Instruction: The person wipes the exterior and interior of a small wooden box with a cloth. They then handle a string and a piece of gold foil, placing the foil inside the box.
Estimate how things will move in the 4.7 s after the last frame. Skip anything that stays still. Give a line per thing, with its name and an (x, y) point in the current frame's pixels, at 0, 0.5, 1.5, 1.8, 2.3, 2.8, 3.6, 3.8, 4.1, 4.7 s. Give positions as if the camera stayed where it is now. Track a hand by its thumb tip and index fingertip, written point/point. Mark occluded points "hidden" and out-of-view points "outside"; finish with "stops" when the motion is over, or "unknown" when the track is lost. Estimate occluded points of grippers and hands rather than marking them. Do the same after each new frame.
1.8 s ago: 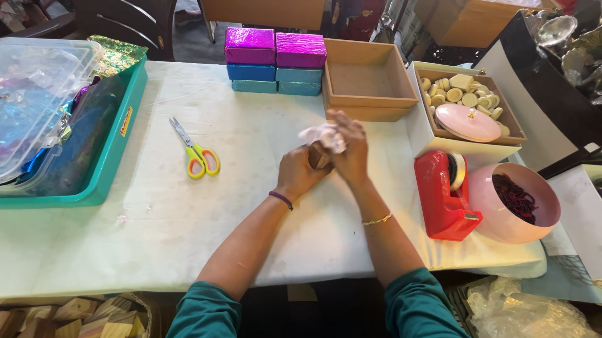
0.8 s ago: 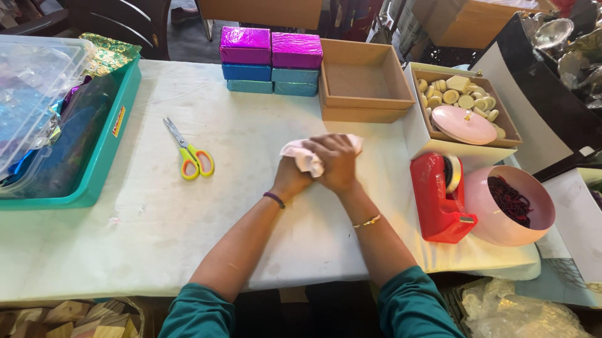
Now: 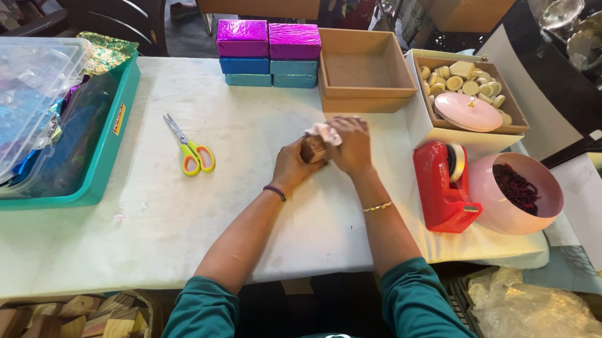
small hinged wooden box: (314, 149) (311, 153) (327, 146) (328, 154) (321, 157) (315, 156) (299, 131) (296, 133) (306, 138) (316, 145)
pale pink cloth: (325, 133) (312, 138) (302, 146) (333, 125) (317, 131) (315, 137) (322, 126) (312, 130) (323, 128) (329, 126)
left hand: (324, 163)/(314, 144) (319, 162)/(310, 153) (322, 163)/(318, 146) (324, 170)/(320, 147) (326, 168)/(322, 146) (326, 167)/(317, 155) (312, 140)/(283, 110) (316, 154)/(283, 110) (324, 155)/(294, 116) (330, 166)/(299, 110)
right hand: (324, 136)/(323, 125) (311, 142)/(310, 127) (305, 157)/(295, 137) (336, 128)/(338, 119) (321, 133)/(321, 124) (313, 145)/(310, 132) (317, 131)/(315, 116) (309, 141)/(305, 119) (320, 131)/(316, 112) (327, 129)/(317, 119)

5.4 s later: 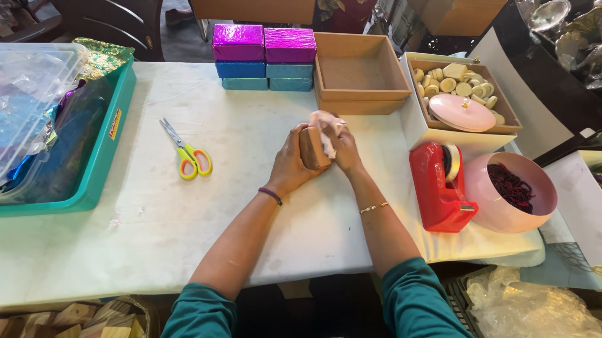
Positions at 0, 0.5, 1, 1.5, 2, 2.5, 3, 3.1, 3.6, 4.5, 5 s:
small hinged wooden box: (314, 147) (317, 150) (311, 151) (299, 149) (295, 143) (322, 153) (307, 146) (314, 152) (303, 148) (327, 155) (301, 149)
pale pink cloth: (326, 130) (328, 127) (315, 131) (304, 144) (304, 140) (334, 120) (305, 134) (321, 124) (300, 143) (330, 119) (299, 134)
left hand: (328, 166)/(305, 125) (329, 168)/(307, 128) (323, 168)/(305, 128) (317, 164)/(299, 125) (316, 165)/(296, 125) (328, 170)/(318, 130) (319, 165)/(300, 115) (322, 169)/(310, 118) (316, 162)/(295, 111) (327, 174)/(330, 128) (314, 157)/(291, 113)
right hand: (321, 130)/(318, 119) (327, 126)/(318, 118) (319, 130)/(316, 109) (302, 144)/(298, 118) (315, 138)/(314, 113) (340, 120)/(333, 119) (310, 137)/(307, 117) (323, 128)/(318, 113) (304, 143)/(300, 118) (338, 123)/(331, 117) (299, 144)/(306, 128)

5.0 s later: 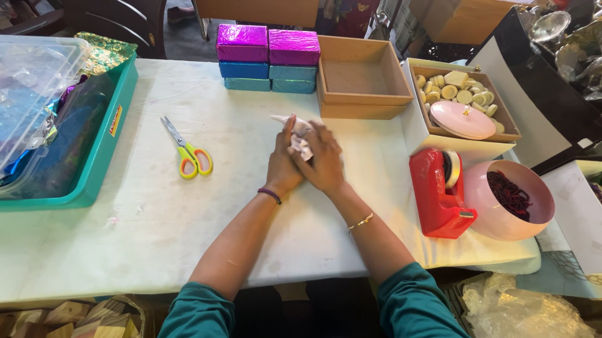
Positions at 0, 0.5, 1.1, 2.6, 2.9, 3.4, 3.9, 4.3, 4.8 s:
small hinged wooden box: (301, 152) (302, 147) (302, 145) (302, 148) (308, 152) (297, 154) (295, 144) (312, 154) (294, 141)
pale pink cloth: (300, 137) (308, 141) (313, 137) (312, 130) (311, 121) (298, 140) (310, 135) (321, 123) (327, 144)
left hand: (314, 161)/(292, 116) (317, 164)/(290, 114) (313, 166)/(291, 113) (314, 165)/(299, 114) (317, 166)/(305, 116) (306, 157)/(293, 111) (308, 163)/(283, 109) (316, 167)/(314, 121) (298, 146)/(264, 103)
right hand: (300, 148)/(307, 132) (305, 144)/(302, 125) (311, 135)/(315, 120) (316, 130)/(313, 118) (314, 131)/(313, 111) (296, 144)/(295, 122) (314, 137)/(315, 120) (318, 130)/(312, 115) (309, 150)/(308, 123)

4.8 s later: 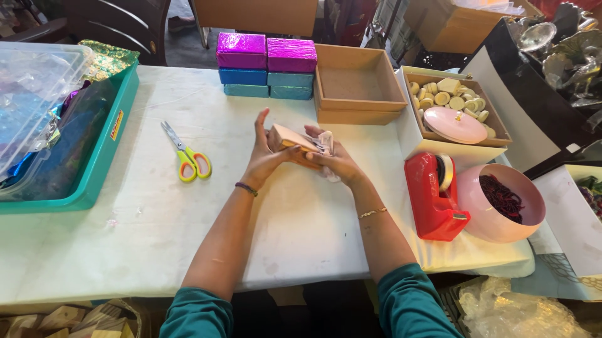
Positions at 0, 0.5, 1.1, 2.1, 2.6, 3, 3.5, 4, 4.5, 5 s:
small hinged wooden box: (293, 146) (316, 157) (297, 150) (316, 154) (308, 165) (302, 169) (305, 156) (309, 164) stops
pale pink cloth: (325, 148) (333, 146) (320, 155) (324, 161) (324, 157) (307, 137) (312, 135) (318, 148) stops
left hand: (297, 150)/(264, 109) (314, 161)/(286, 112) (299, 152)/(285, 115) (286, 134)/(293, 123) (301, 148)/(305, 141) (294, 140)/(299, 135) (301, 140)/(295, 141) (301, 139)/(296, 145) stops
right hand: (309, 154)/(307, 128) (334, 144)/(317, 135) (305, 170)/(298, 140) (306, 151)/(311, 134) (316, 143)/(313, 132) (300, 151)/(307, 127) (310, 150)/(309, 141) (311, 149)/(319, 141) stops

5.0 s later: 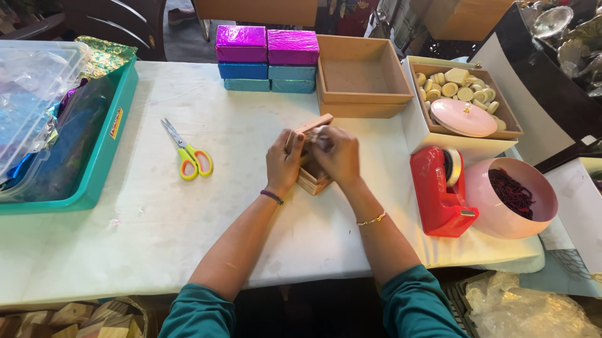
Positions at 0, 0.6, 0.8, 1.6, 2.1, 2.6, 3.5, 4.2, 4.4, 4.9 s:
small hinged wooden box: (310, 160) (307, 164) (306, 167) (305, 164) (307, 161) (301, 153) (300, 155) (306, 144) (299, 146) (305, 158)
pale pink cloth: (321, 144) (310, 151) (309, 151) (307, 150) (316, 142) (299, 160) (307, 161) (300, 163) (298, 163) (302, 157)
left hand: (303, 134)/(301, 139) (294, 133)/(297, 140) (294, 134)/(298, 141) (291, 131)/(292, 145) (291, 133)/(296, 135) (289, 131)/(286, 141) (297, 138)/(287, 140) (310, 143)/(298, 130) (297, 136)/(293, 131) (297, 135)/(298, 142)
right hand: (313, 145)/(320, 136) (308, 150)/(311, 141) (305, 156)/(309, 147) (306, 147)/(311, 140) (315, 142)/(322, 137) (301, 163)/(303, 159) (307, 157)/(306, 153) (310, 150)/(311, 139) (301, 160)/(296, 150) (299, 158)/(298, 145)

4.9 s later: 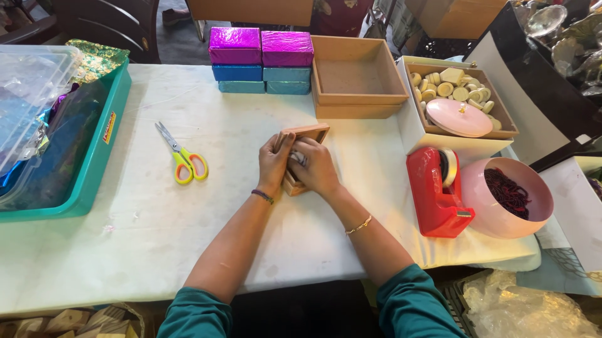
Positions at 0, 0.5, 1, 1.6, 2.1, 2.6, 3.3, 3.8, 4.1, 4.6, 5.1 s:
small hinged wooden box: (301, 158) (300, 159) (296, 160) (298, 157) (299, 156) (299, 150) (300, 155) (299, 159) (298, 153) (299, 145) (304, 142)
pale pink cloth: (297, 157) (295, 162) (296, 158) (293, 164) (304, 159) (292, 155) (305, 146) (299, 154) (294, 153) (285, 169) (281, 174)
left hand: (292, 135)/(294, 141) (289, 134)/(291, 142) (286, 132)/(286, 143) (286, 134)/(286, 146) (284, 135)/(289, 133) (286, 131)/(291, 139) (283, 129)/(286, 145) (286, 133)/(285, 149) (280, 129)/(284, 144) stops
right hand: (294, 158)/(293, 144) (294, 160)/(289, 152) (300, 160)/(294, 150) (292, 164)/(287, 157) (302, 156)/(296, 146) (297, 160)/(289, 150) (309, 155)/(303, 146) (303, 159)/(295, 145) (297, 154)/(296, 149) (286, 175)/(289, 173) (285, 184)/(281, 175)

